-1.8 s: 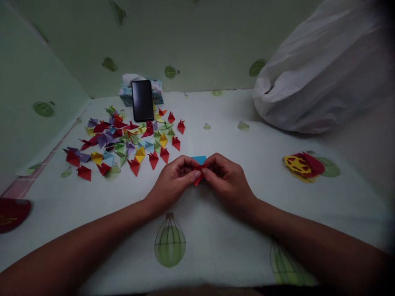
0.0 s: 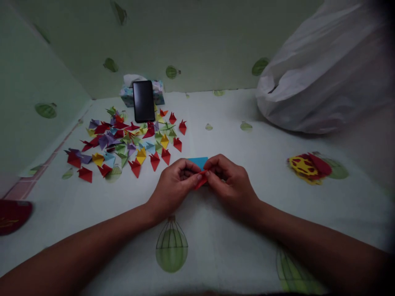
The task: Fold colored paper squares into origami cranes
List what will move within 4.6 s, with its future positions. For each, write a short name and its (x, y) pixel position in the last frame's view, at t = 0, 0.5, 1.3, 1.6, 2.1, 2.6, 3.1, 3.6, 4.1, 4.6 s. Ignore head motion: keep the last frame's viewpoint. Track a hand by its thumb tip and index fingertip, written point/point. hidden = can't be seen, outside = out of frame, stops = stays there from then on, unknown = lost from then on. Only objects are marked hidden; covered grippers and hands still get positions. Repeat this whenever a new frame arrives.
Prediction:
left hand: (207, 174)/(200, 173) (204, 172)/(200, 172) (203, 172)/(197, 174) (203, 170)/(199, 173) (202, 171)/(199, 175) (202, 171)/(196, 175) (201, 168)/(198, 174) (202, 168)/(197, 174) (201, 169)/(196, 176) (203, 174)/(198, 175)

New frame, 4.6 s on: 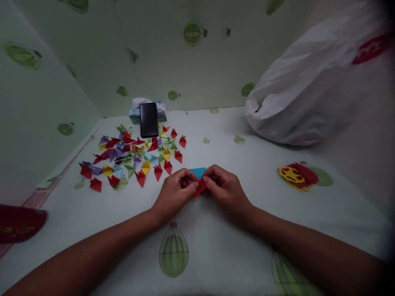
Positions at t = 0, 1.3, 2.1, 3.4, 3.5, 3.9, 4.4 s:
left hand: (201, 183)/(197, 184) (198, 177)/(191, 177) (199, 180)/(194, 180) (199, 177)/(199, 181) (199, 177)/(199, 182) (203, 180)/(199, 182) (196, 176)/(194, 179)

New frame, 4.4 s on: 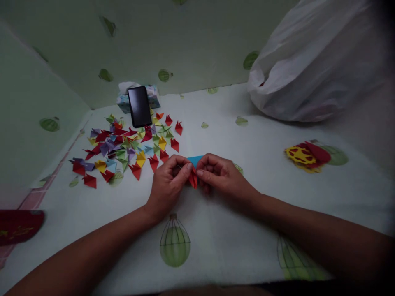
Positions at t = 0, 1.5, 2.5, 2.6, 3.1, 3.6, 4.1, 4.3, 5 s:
left hand: (193, 165)/(191, 169) (195, 164)/(193, 170) (196, 166)/(193, 170) (195, 165)/(194, 169) (197, 167)/(193, 170) (197, 167)/(194, 172) (196, 167)/(195, 173) (196, 167)/(194, 173) (199, 172)/(193, 168)

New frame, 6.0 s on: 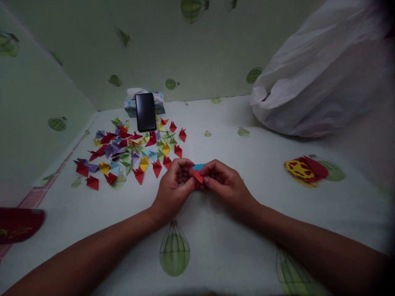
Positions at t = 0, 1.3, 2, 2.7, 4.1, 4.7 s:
partly folded red origami paper: (198, 177) (196, 178) (199, 185) (200, 187) stops
left hand: (198, 178)/(192, 167) (198, 171)/(194, 169) (202, 175)/(197, 176) (202, 178)/(199, 179) (200, 178)/(198, 181) (201, 178)/(200, 178)
right hand: (201, 178)/(203, 177) (201, 174)/(202, 178) (200, 177)/(204, 181) (199, 177)/(206, 182) stops

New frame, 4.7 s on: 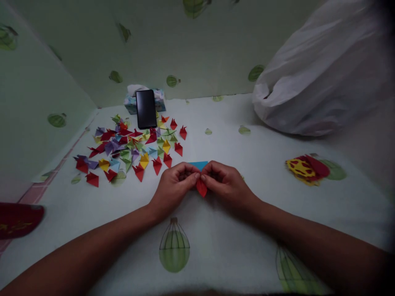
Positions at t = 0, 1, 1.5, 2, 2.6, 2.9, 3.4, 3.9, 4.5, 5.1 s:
partly folded red origami paper: (201, 187) (201, 183) (201, 185) (201, 184) (196, 173) (200, 173) (200, 169) (199, 172) (201, 169) (200, 173)
left hand: (202, 175)/(200, 175) (202, 173)/(198, 176) (202, 174)/(198, 177) (203, 174)/(199, 177) (199, 172)/(191, 164) (200, 170)/(199, 172) (202, 177)/(198, 173) (197, 172)/(194, 172) (202, 173)/(196, 174) (203, 179)/(195, 176)
right hand: (202, 176)/(206, 182) (202, 173)/(206, 180) (200, 175)/(206, 179) (202, 174)/(206, 181) (200, 177)/(202, 174) (203, 172)/(205, 174) (202, 177)/(206, 174) (202, 176)/(206, 174) (202, 171)/(206, 176) (203, 167)/(204, 163)

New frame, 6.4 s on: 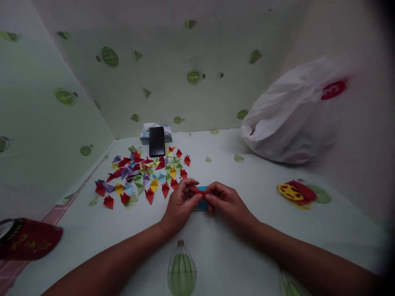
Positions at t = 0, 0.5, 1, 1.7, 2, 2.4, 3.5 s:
left hand: (203, 196)/(198, 185) (207, 198)/(201, 200) (201, 188)/(200, 193) (203, 191)/(200, 196) (200, 186)/(201, 196) (205, 192)/(203, 201) (204, 194)/(202, 201)
right hand: (204, 195)/(208, 195) (205, 196)/(210, 200) (207, 196)/(210, 200) (206, 197)/(212, 203) (206, 195)/(214, 204) (206, 194)/(212, 202) (207, 194)/(210, 200)

